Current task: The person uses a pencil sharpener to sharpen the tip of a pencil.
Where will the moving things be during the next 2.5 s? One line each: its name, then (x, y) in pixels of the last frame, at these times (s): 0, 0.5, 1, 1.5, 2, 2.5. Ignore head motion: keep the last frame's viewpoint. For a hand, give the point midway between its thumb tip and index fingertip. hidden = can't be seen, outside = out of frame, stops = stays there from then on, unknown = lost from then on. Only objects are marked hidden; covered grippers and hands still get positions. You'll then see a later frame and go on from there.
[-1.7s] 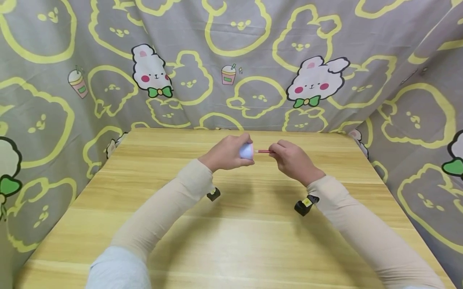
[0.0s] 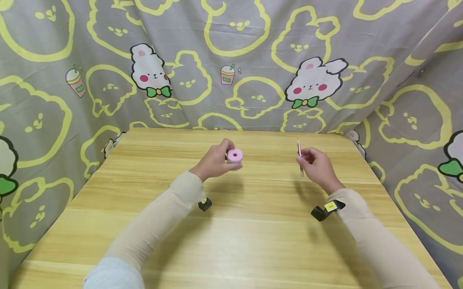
pink and blue pencil sharpener: (234, 157) (231, 166) (231, 171) (231, 174) stops
red pencil: (300, 157) (312, 168) (314, 180) (313, 183) stops
left hand: (238, 159) (234, 168) (234, 171) (235, 175) stops
right hand: (300, 156) (313, 165) (315, 177) (313, 181) stops

